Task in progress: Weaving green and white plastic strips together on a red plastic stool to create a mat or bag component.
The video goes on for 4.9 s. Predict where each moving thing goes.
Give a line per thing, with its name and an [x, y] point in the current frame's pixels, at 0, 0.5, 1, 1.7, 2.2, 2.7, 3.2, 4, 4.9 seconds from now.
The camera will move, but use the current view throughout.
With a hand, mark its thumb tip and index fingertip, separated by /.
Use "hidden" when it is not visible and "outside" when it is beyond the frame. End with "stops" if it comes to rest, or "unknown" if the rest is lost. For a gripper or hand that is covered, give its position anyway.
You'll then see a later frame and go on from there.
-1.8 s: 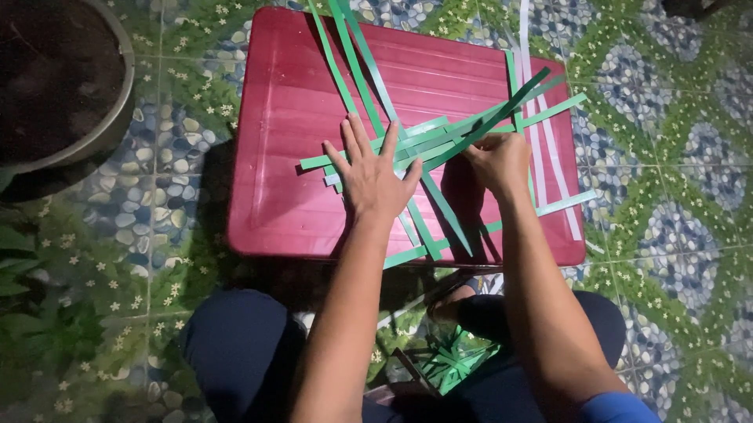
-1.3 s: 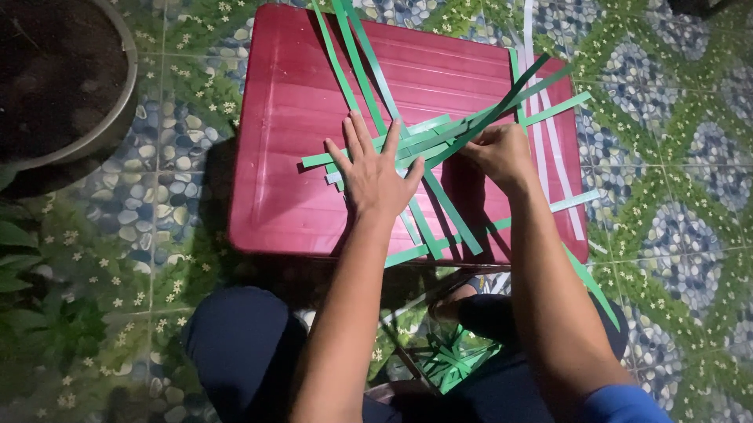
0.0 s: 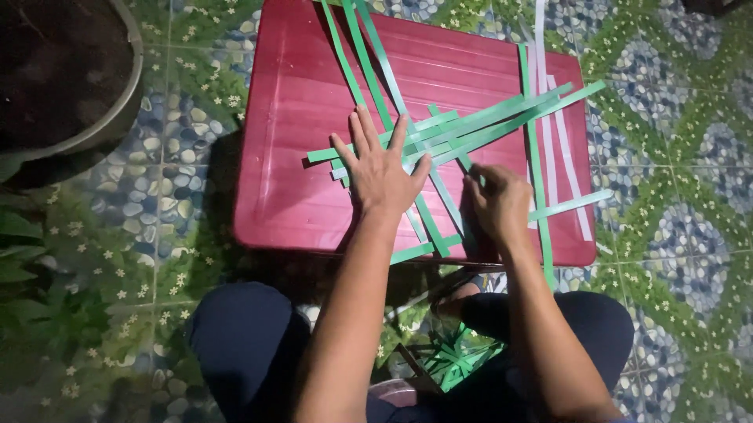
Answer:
green plastic strip: [489, 194] [476, 190] [460, 179] [451, 166] [449, 174] [448, 171] [439, 172] [443, 174] [435, 168]
left hand: [429, 156]/[403, 116] [427, 156]/[404, 116] [430, 156]/[404, 116] [428, 154]/[402, 115] [430, 157]/[402, 116] [428, 155]/[401, 115] [403, 155]/[401, 115] [399, 173]/[409, 115] [389, 173]/[408, 114]
right hand: [467, 180]/[469, 172] [466, 187]/[469, 180] [449, 177]/[453, 166] [445, 171]/[446, 164] [446, 176]/[451, 165] [447, 173]/[444, 165] [432, 143]/[438, 127] [423, 144]/[429, 120] [410, 148]/[415, 146]

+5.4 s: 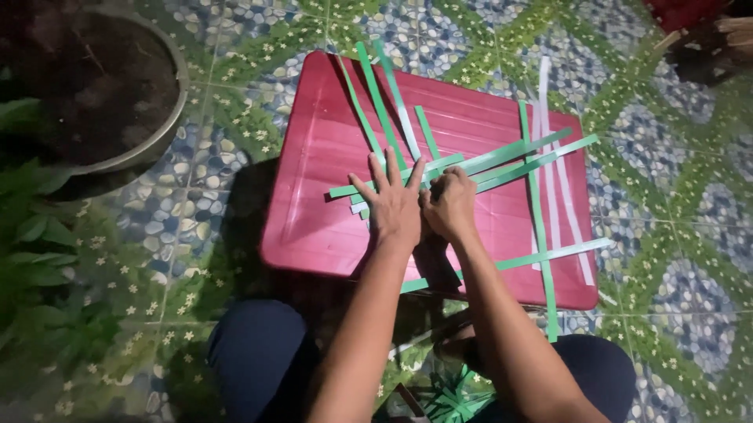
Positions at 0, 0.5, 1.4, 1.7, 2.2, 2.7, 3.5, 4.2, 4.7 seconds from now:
green plastic strip: [447, 207] [442, 208] [439, 206] [432, 203] [433, 205] [435, 204] [451, 216] stops
green plastic strip: [507, 263] [507, 263] [507, 263] [507, 263] [507, 263] [507, 263] [507, 269] [576, 327] [679, 363]
left hand: [405, 210]/[424, 160] [403, 224]/[421, 158] [409, 214]/[424, 159] [410, 184]/[425, 156] [409, 175]/[421, 157] [402, 224]/[424, 159] [461, 213]/[423, 163] stops
right hand: [425, 192]/[433, 187] [425, 198]/[429, 190] [424, 200]/[425, 190] [421, 199]/[421, 187] [422, 199]/[425, 187] [425, 203]/[427, 189] [507, 285]/[496, 267] [567, 343]/[566, 324] [679, 365]/[678, 343]

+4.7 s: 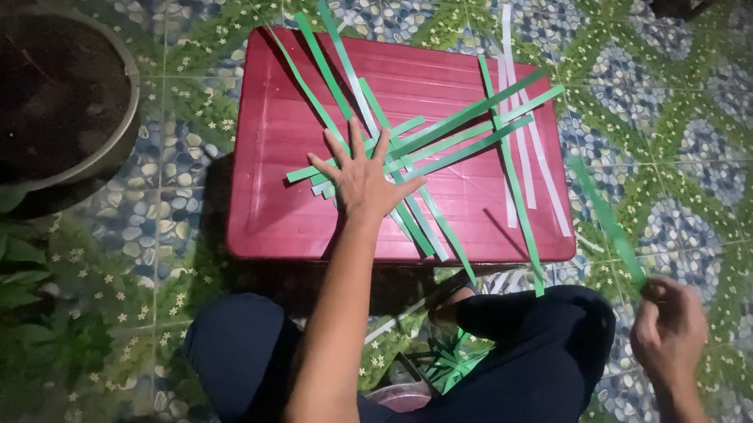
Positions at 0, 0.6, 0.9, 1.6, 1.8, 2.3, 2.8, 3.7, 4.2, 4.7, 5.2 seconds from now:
woven green strip lattice: [385, 159] [385, 159] [384, 159] [382, 160] [362, 163] [349, 176] stops
green plastic strip: [416, 182] [416, 182] [416, 182] [416, 182] [399, 187] [388, 195] [386, 189] stops
green plastic strip: [653, 300] [625, 255] [661, 226] [617, 233] [593, 251] [578, 257] [535, 221] [570, 208] [567, 209] [570, 200] [608, 227]
green plastic strip: [512, 176] [512, 176] [512, 176] [512, 176] [512, 176] [512, 176] [491, 175] [549, 180] [548, 183] [535, 176] [535, 176]
left hand: [427, 179]/[386, 124] [428, 180]/[385, 125] [428, 179]/[386, 123] [427, 180]/[384, 123] [406, 183]/[361, 132] [393, 192]/[346, 139] stops
right hand: [651, 302]/[650, 281] [601, 227]/[599, 204] [622, 190]/[621, 178] [578, 200]/[572, 178] [564, 221]/[557, 203] [530, 221]/[522, 199] [500, 200]/[518, 199] [557, 191]/[566, 188] [555, 188]/[559, 186] [574, 164]/[569, 166] [545, 187]/[534, 180]

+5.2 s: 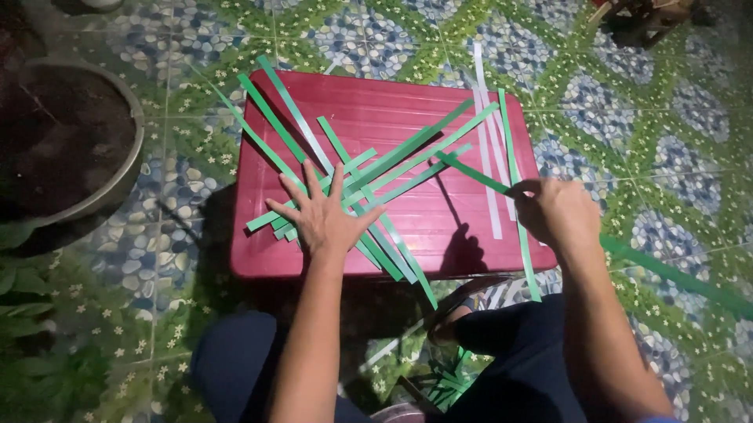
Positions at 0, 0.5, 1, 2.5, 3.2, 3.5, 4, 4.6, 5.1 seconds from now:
green plastic strip: [582, 231] [544, 235] [490, 266] [421, 242] [412, 253] [394, 248] [393, 246] [450, 234] [454, 229]
right hand: [523, 198]/[513, 193] [484, 207]/[475, 202] [434, 219]/[444, 202] [400, 160]/[408, 160] [431, 143]/[434, 137] [421, 156]/[433, 138] [404, 200]/[432, 189] [436, 197]/[440, 191] [443, 196]/[444, 180]

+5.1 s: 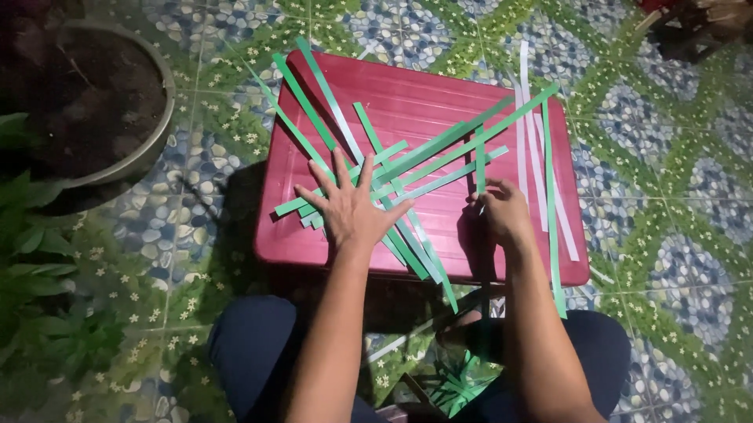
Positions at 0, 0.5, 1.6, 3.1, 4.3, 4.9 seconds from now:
green plastic strip: [482, 235] [486, 230] [546, 251] [450, 230] [427, 190] [421, 188]
right hand: [475, 199]/[476, 183] [490, 200]/[490, 180] [502, 181]/[495, 172] [428, 193]/[417, 179] [424, 190]/[421, 183] [419, 197]/[414, 180]

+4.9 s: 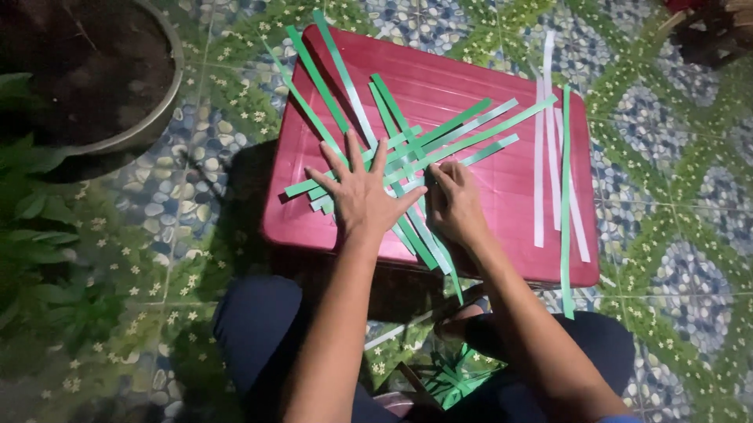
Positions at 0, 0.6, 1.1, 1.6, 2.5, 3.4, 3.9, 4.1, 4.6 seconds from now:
green plastic strip: [415, 188] [415, 188] [415, 188] [415, 188] [406, 198] stops
right hand: [432, 188]/[428, 170] [428, 183]/[424, 161] [425, 186]/[416, 172] [422, 184]/[411, 167] [414, 181]/[399, 172] [402, 189]/[394, 134] [403, 188]/[388, 137] [409, 187]/[388, 139] [419, 195]/[385, 140]

